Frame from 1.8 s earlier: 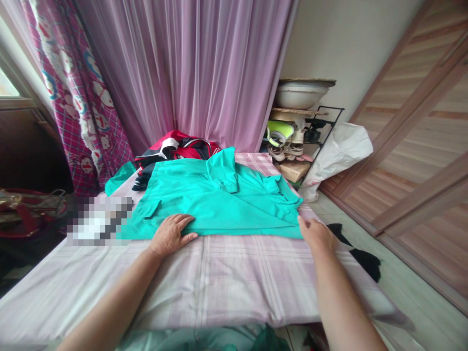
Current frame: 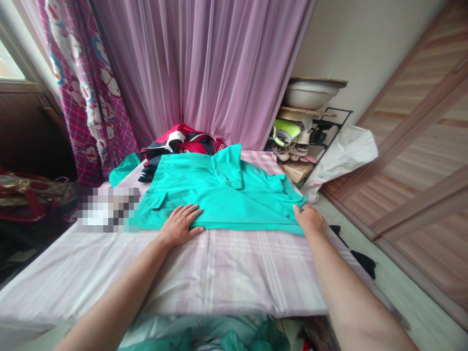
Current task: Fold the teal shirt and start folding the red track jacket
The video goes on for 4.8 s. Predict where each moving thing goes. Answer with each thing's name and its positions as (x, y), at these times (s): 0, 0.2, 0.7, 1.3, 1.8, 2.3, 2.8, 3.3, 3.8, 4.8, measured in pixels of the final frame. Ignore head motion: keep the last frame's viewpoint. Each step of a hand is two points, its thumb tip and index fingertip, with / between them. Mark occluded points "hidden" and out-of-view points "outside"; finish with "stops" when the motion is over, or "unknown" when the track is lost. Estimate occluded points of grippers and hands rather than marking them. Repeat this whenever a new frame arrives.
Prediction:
left hand: (203, 229)/(203, 211) (203, 229)/(203, 210) (203, 229)/(203, 210) (204, 229)/(203, 211) (221, 215)/(218, 202) (191, 212)/(191, 202) (156, 211)/(157, 209) (145, 205)/(146, 204) (138, 194)/(139, 195) (156, 209)/(159, 211)
right hand: (296, 204)/(302, 210) (293, 203)/(301, 209) (292, 199)/(304, 194) (247, 205)/(247, 193) (234, 217)/(233, 206) stops

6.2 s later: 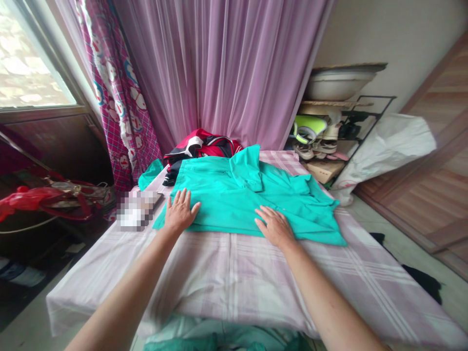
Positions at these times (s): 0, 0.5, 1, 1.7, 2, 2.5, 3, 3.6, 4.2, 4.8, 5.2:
left hand: (198, 204)/(190, 192) (203, 213)/(198, 202) (202, 212)/(199, 202) (199, 213)/(199, 205) (199, 215)/(197, 206) stops
right hand: (257, 219)/(254, 210) (270, 215)/(273, 207) (280, 213)/(277, 206) (293, 200)/(288, 201) (303, 188)/(306, 187) (314, 190)/(311, 190) (317, 186)/(314, 186) (311, 185)/(309, 186) unknown

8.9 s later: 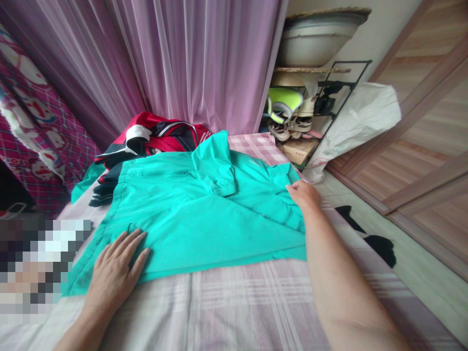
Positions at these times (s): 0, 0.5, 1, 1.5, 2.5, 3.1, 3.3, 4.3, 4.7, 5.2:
left hand: (145, 252)/(146, 234) (145, 252)/(145, 234) (144, 251)/(145, 233) (146, 251)/(146, 233) (151, 248)/(152, 233) (139, 247)/(142, 235) (129, 251)/(133, 238) stops
right hand: (287, 186)/(289, 188) (266, 185)/(268, 175) (261, 187)/(263, 179) (253, 187)/(253, 180) (254, 221)/(252, 210) (268, 221)/(266, 213) stops

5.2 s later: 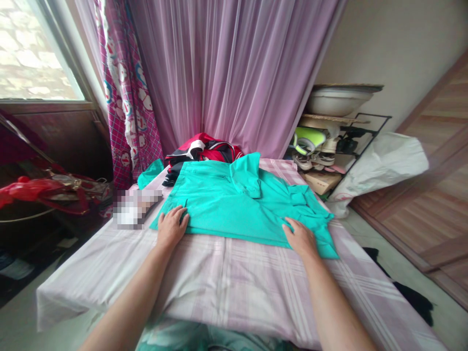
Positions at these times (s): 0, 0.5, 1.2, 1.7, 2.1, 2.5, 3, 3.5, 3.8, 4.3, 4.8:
left hand: (187, 215)/(187, 209) (186, 216)/(187, 210) (184, 215)/(184, 211) (203, 207)/(202, 208) (202, 208)/(202, 207) (200, 208)/(201, 205) (224, 214)/(229, 210) (193, 194)/(195, 195) (226, 214)/(232, 219) (225, 230)/(236, 213) (208, 213)/(212, 203)
right hand: (285, 225)/(282, 219) (286, 225)/(283, 219) (284, 218)/(281, 212) (257, 193)/(261, 198) (267, 176)/(265, 180) (262, 196)/(263, 202) (244, 212)/(243, 220) (268, 215)/(264, 220) (267, 213)/(266, 195) (270, 214)/(268, 217) (282, 238)/(280, 242)

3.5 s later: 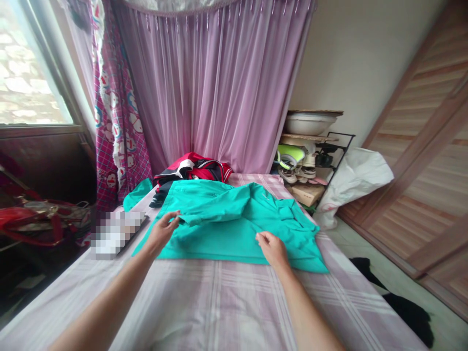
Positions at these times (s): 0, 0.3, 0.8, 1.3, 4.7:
teal long-sleeved shirt: (227, 220) (227, 222) (228, 221) (225, 223) (220, 243)
left hand: (181, 216)/(183, 217) (213, 237)/(220, 241) (214, 254)/(225, 234) (197, 235)/(201, 224) unknown
right hand: (257, 233)/(254, 238) (256, 231)/(254, 213) (259, 232)/(257, 235) (271, 257)/(270, 262) (265, 201)/(266, 201)

